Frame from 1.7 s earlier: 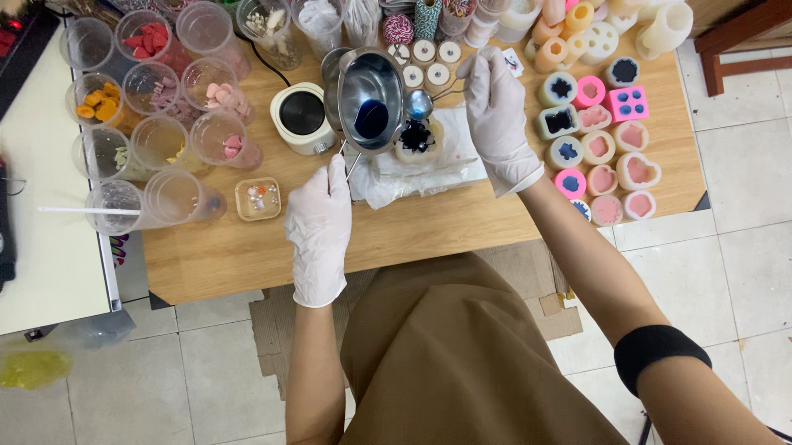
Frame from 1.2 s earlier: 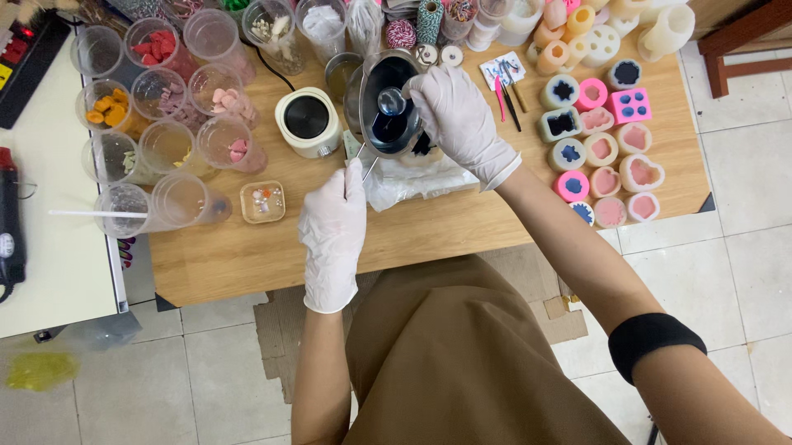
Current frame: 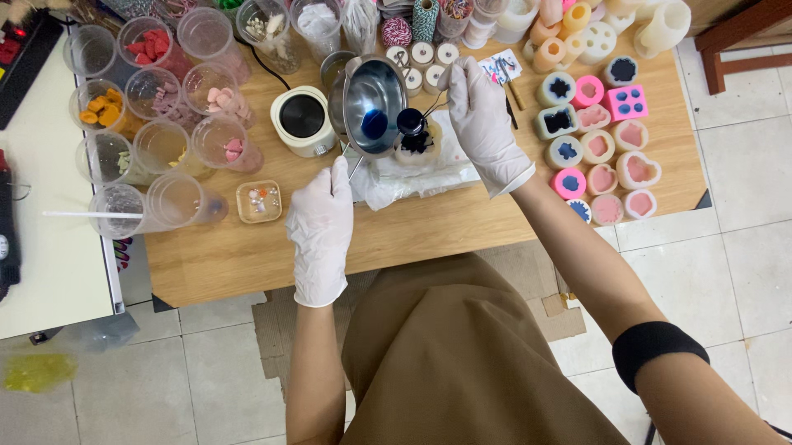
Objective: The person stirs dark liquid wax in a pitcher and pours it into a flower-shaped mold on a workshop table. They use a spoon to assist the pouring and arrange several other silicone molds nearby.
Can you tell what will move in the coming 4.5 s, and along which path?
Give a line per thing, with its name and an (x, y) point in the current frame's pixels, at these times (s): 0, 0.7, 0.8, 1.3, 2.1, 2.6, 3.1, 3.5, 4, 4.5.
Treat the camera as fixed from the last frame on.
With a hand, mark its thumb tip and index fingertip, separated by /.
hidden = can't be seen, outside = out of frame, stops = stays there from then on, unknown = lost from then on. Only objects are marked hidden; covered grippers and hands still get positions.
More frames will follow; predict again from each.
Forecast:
steel wax pitcher with wire handle: (372, 106) (366, 104) (366, 105) (364, 104) (388, 102) (394, 104) (400, 109) (390, 105) (364, 101) (366, 101)
small metal spoon: (412, 120) (424, 114) (423, 113) (421, 113) (397, 96) (397, 100) (400, 128) (413, 117) (429, 116) (423, 117)
left hand: (341, 161)/(341, 186) (334, 159)/(334, 189) (334, 158)/(333, 187) (333, 159)/(332, 191) (355, 159)/(355, 179) (363, 163)/(359, 182) (368, 163)/(360, 187) (358, 157)/(353, 174) (332, 154)/(331, 180) (335, 153)/(332, 180)
right hand: (452, 70)/(449, 82) (445, 95)/(446, 96) (441, 102)/(443, 101) (435, 127)/(437, 121) (421, 82)/(424, 76) (421, 92)/(423, 89) (435, 76)/(433, 91) (456, 64)/(451, 79) (449, 97)/(452, 97) (439, 129)/(437, 125)

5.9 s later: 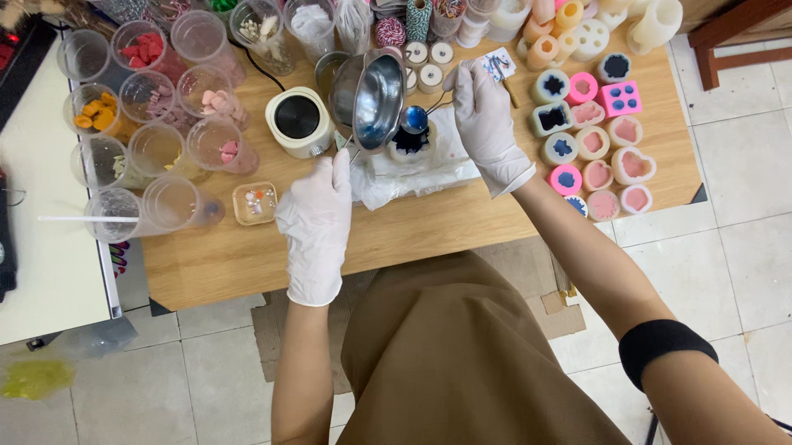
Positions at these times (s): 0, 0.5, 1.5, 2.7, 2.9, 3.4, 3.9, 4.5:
steel wax pitcher with wire handle: (374, 99) (366, 101) (368, 100) (389, 107) (382, 99) (375, 95) (382, 95) (390, 96)
small metal spoon: (416, 119) (425, 119) (424, 119) (409, 80) (409, 112) (417, 121) (403, 99) (387, 103)
right hand: (460, 71)/(455, 84) (447, 104)/(447, 105) (436, 129)/(437, 123) (429, 80)/(419, 99) (464, 71)/(452, 85) (449, 151)/(434, 136) (437, 127)/(429, 111) (448, 96)/(429, 106)

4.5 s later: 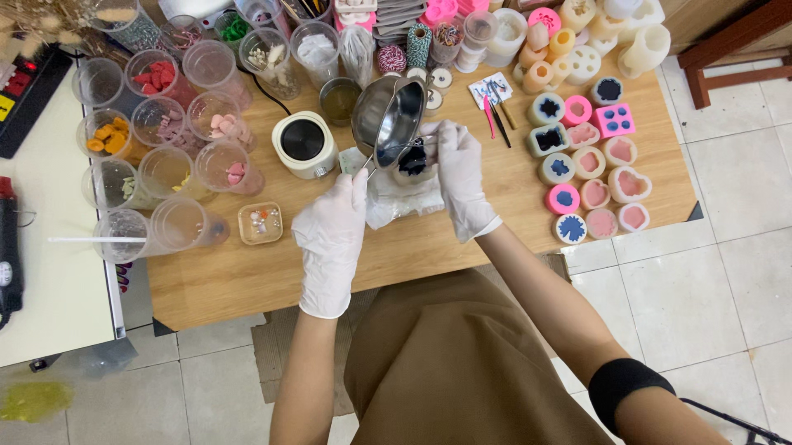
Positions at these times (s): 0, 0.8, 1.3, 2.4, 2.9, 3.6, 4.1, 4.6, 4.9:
steel wax pitcher with wire handle: (392, 120) (372, 113) (378, 113) (379, 109) (381, 109) (334, 130) (298, 132) (295, 125) (294, 120)
small metal spoon: (389, 126) (425, 139) (423, 131) (414, 152) (415, 151) (342, 153) (292, 131) (288, 124) (289, 120)
left hand: (363, 175)/(351, 198) (336, 163)/(333, 190) (342, 166)/(337, 188) (347, 158)/(344, 179) (349, 158)/(347, 179) (314, 191)/(337, 214) (299, 177)/(327, 190) (302, 184)/(319, 188) (320, 224)/(305, 219)
right hand: (447, 119)/(429, 128) (453, 167)/(447, 155) (452, 158)/(444, 147) (444, 182)/(429, 167) (445, 179)/(434, 165) (366, 164)/(356, 153) (442, 221)/(433, 203) (491, 200)/(488, 181) (482, 169)/(493, 116)

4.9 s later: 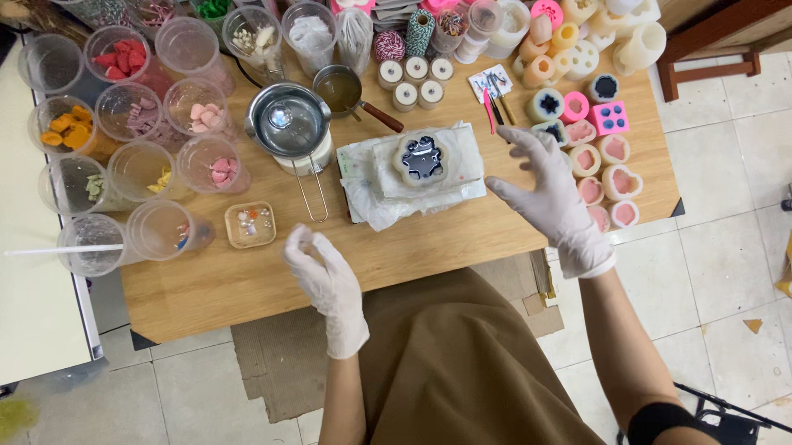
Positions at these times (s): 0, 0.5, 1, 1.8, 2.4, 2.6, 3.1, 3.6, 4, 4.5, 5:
flower-shaped silicone mold: (421, 158) (409, 163) (405, 166) (403, 164) (402, 165) (402, 165) (403, 164) (420, 157) (455, 155) (506, 172) (518, 204)
left hand: (316, 237)/(299, 231) (377, 265)/(359, 244) (368, 268)/(351, 245) (362, 264)/(338, 240) (363, 263)/(331, 237) (362, 263)/(331, 238) (360, 264)/(333, 240) (361, 266)/(333, 240) (367, 265)/(340, 239) (382, 265)/(356, 237) (393, 267)/(369, 239)
right hand: (494, 183)/(508, 128) (424, 194)/(385, 149) (419, 186)/(387, 158) (406, 178)/(392, 156) (404, 177)/(392, 156) (405, 179)/(393, 155) (406, 178)/(393, 154) (429, 179)/(413, 151) (460, 171)/(444, 144) (509, 193)/(497, 160) (517, 218)/(509, 199)

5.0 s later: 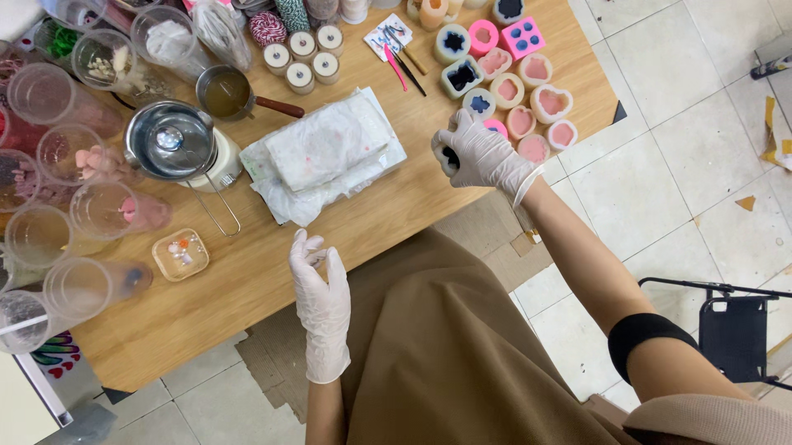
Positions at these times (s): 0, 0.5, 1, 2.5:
flower-shaped silicone mold: (452, 155) (461, 178) (461, 183) (470, 184)
left hand: (334, 253)/(301, 232) (338, 255)/(304, 233) (341, 256)/(308, 235) (366, 260)/(341, 235)
right hand: (454, 170)/(440, 152) (464, 187)/(451, 173) (465, 196)/(449, 174) (497, 208)/(486, 208)

